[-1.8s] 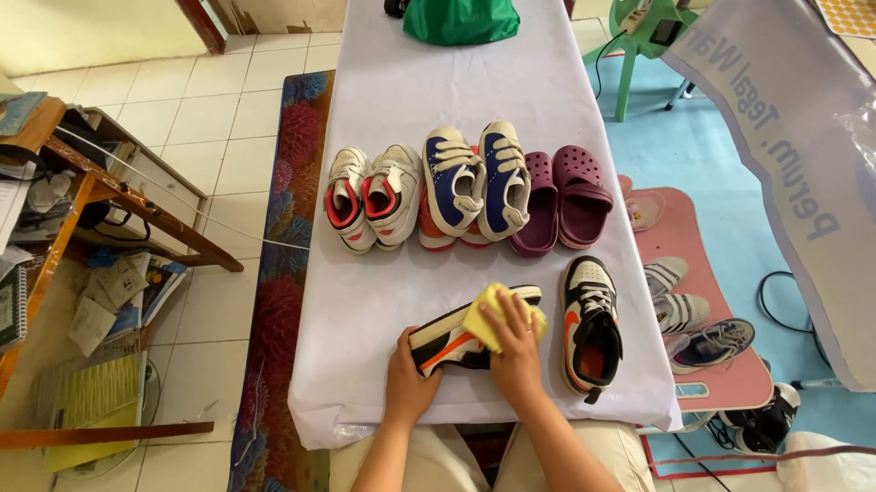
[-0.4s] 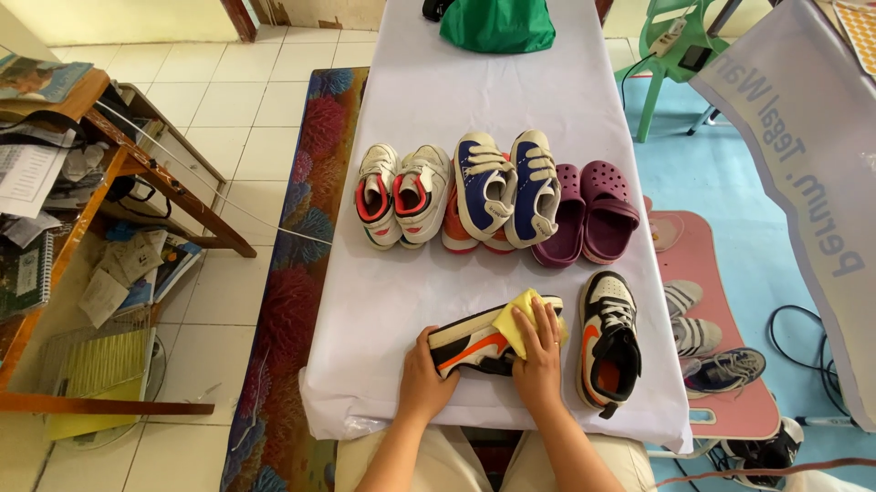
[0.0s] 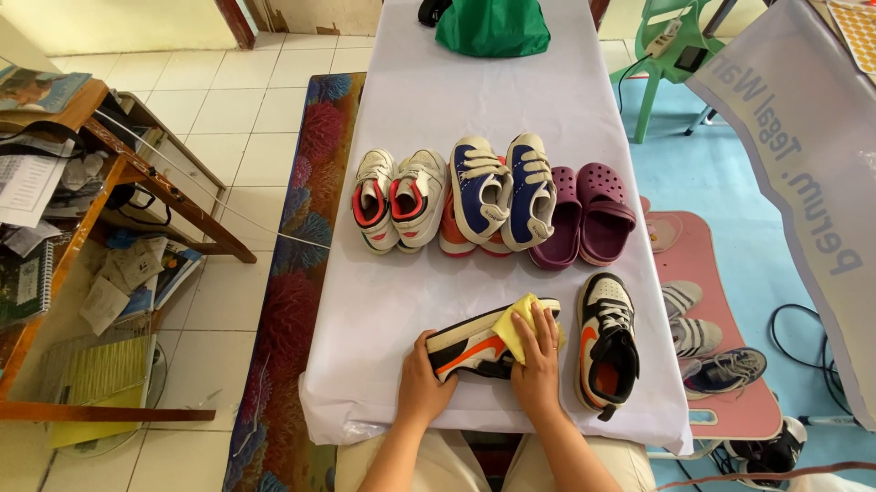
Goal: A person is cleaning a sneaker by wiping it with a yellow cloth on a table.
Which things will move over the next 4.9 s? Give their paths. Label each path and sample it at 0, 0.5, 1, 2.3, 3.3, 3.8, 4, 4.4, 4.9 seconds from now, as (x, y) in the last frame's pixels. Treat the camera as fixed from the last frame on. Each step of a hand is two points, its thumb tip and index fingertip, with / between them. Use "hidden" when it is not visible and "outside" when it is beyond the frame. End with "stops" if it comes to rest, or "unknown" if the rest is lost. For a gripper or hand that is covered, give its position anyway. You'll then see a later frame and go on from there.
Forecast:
yellow cloth: (524, 325) (522, 325) (469, 344) (477, 347) (537, 318) (543, 318) (543, 316) (539, 323) (475, 358)
right hand: (527, 357)/(513, 318) (525, 359)/(511, 315) (471, 377)/(436, 336) (482, 380)/(444, 343) (540, 353)/(537, 309) (545, 354)/(544, 308) (544, 354)/(544, 309) (542, 360)/(535, 312) (483, 387)/(443, 352)

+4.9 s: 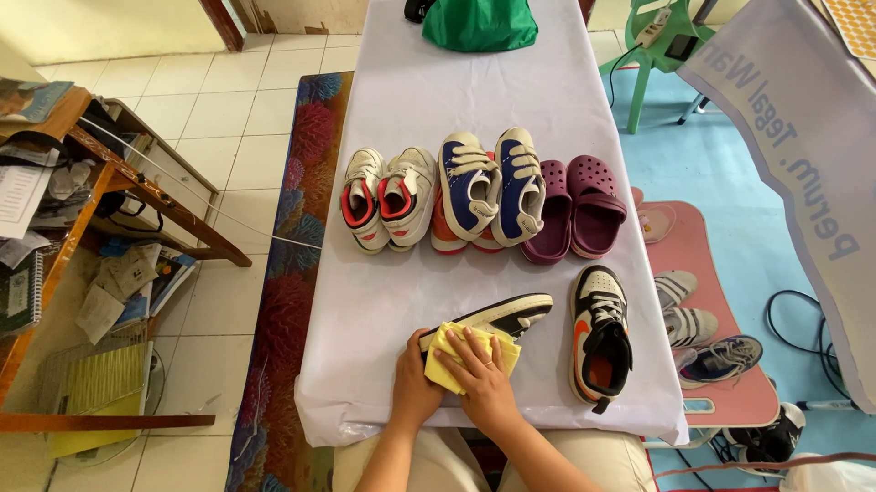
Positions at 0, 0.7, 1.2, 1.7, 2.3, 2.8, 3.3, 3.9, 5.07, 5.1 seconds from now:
yellow cloth: (468, 355) (540, 312) (476, 353) (527, 318) (493, 345) (499, 338) (529, 321) (471, 360) (542, 312) (540, 313)
right hand: (477, 383)/(435, 351) (544, 351)/(541, 301) (485, 380)/(444, 347) (531, 352)/(527, 308) (494, 371)/(465, 336) (506, 369)/(481, 330) (529, 354)/(530, 312) (479, 382)/(439, 357) (537, 341)/(543, 305) (535, 341)/(542, 305)

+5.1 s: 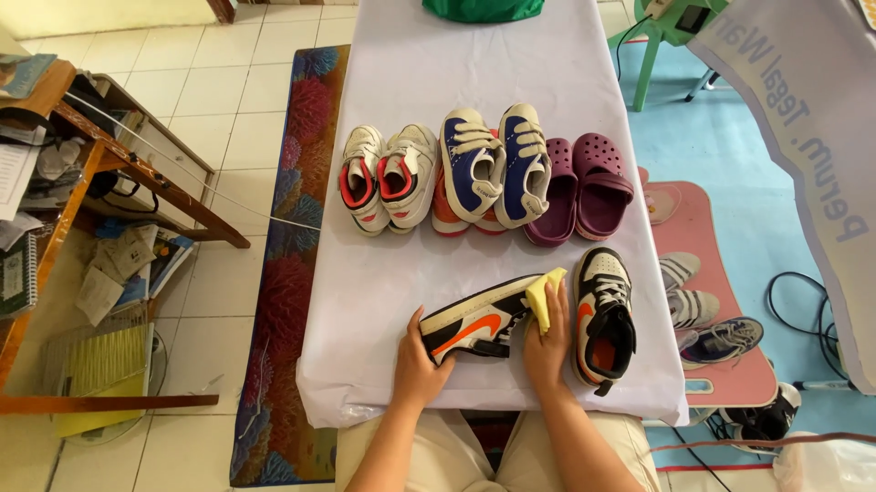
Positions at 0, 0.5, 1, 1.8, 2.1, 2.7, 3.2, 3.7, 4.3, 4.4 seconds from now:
yellow cloth: (543, 295) (463, 346) (548, 294) (524, 307) (540, 299) (540, 296) (540, 298) (540, 284) (476, 325) (500, 316)
right hand: (539, 323)/(546, 287) (470, 373)/(429, 342) (547, 324)/(552, 282) (523, 336)/(516, 294) (536, 332)/(547, 289) (536, 326)/(546, 287) (536, 329)/(547, 288) (552, 321)/(542, 276) (480, 350)/(447, 317) (510, 346)/(476, 305)

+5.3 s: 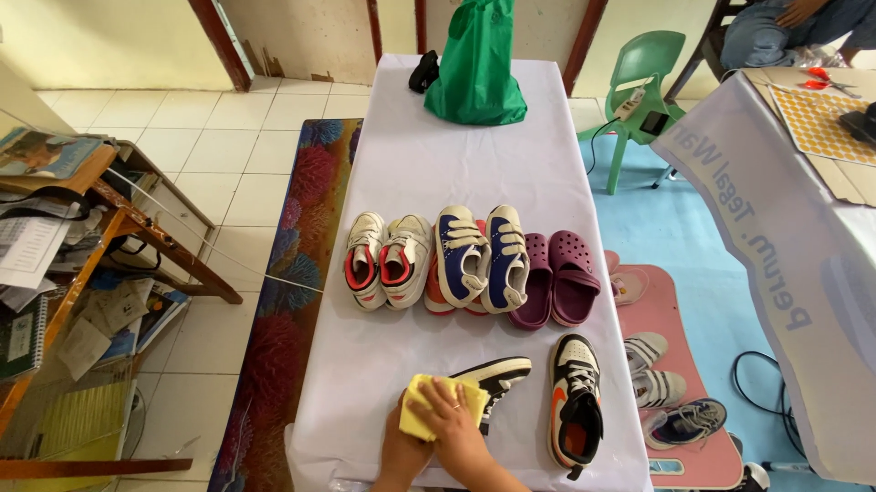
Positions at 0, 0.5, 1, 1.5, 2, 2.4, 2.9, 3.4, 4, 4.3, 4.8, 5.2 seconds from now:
yellow cloth: (441, 407) (480, 392) (524, 360) (454, 389) (453, 419) (510, 381) (500, 368) (434, 406) (488, 390) (463, 420) (478, 412) (473, 422)
right hand: (441, 430)/(408, 402) (490, 417)/(458, 384) (530, 389)/(523, 345) (459, 415)/(426, 381) (450, 434)/(424, 417) (513, 409)/(502, 373) (501, 398)/(475, 354) (433, 426)/(401, 408) (488, 421)/(471, 380) (468, 447)/(436, 413) (485, 446)/(460, 403) (483, 450)/(448, 414)

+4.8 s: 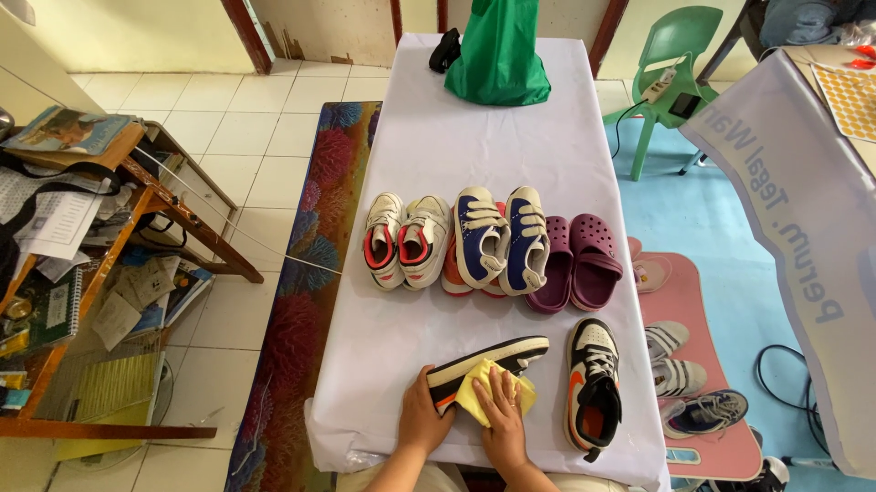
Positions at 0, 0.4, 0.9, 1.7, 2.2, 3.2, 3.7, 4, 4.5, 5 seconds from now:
yellow cloth: (493, 392) (488, 402) (495, 394) (492, 396) (493, 394) (489, 395) (486, 406) (499, 392) (504, 379) (505, 379)
left hand: (454, 406)/(435, 367) (456, 406)/(434, 367) (453, 406)/(433, 366) (454, 407)/(433, 365) (455, 406)/(433, 366) (454, 406)/(431, 366) (453, 402)/(425, 361) (445, 406)/(424, 360) (439, 392)/(424, 359) (424, 377)/(427, 359)
right hand: (499, 425)/(475, 382) (496, 429)/(463, 392) (502, 426)/(478, 385) (499, 428)/(474, 386) (499, 427)/(482, 381) (494, 425)/(472, 384) (492, 437)/(462, 396) (503, 417)/(487, 381) (507, 406)/(511, 369) (506, 402)/(511, 369)

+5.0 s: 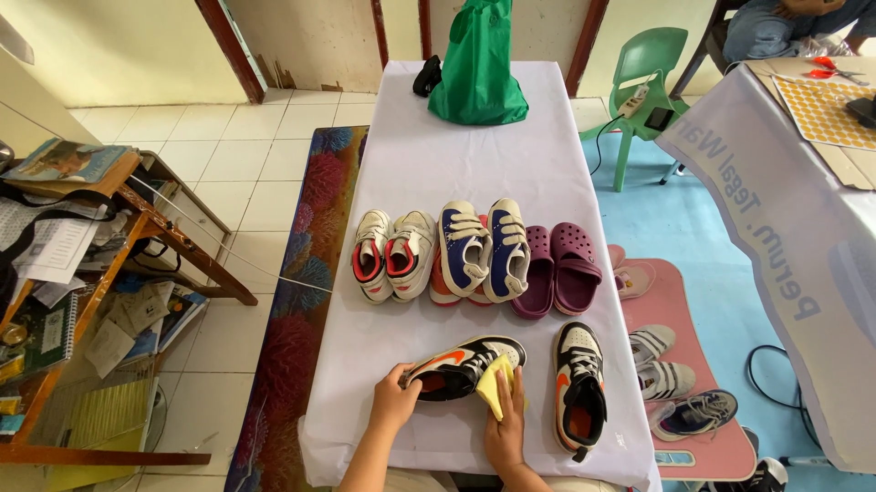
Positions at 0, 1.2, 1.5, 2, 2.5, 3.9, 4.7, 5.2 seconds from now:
yellow cloth: (494, 384) (500, 383) (511, 363) (492, 368) (483, 362) (494, 362) (497, 365) (493, 377)
left hand: (415, 385)/(417, 368) (440, 401)/(423, 373) stops
right hand: (496, 407)/(500, 373) (507, 412)/(502, 374) (517, 394)/(507, 349) (507, 398)/(483, 358) (487, 379)/(479, 351) (501, 380)/(491, 351) (503, 385)/(494, 357) (505, 407)/(490, 369)

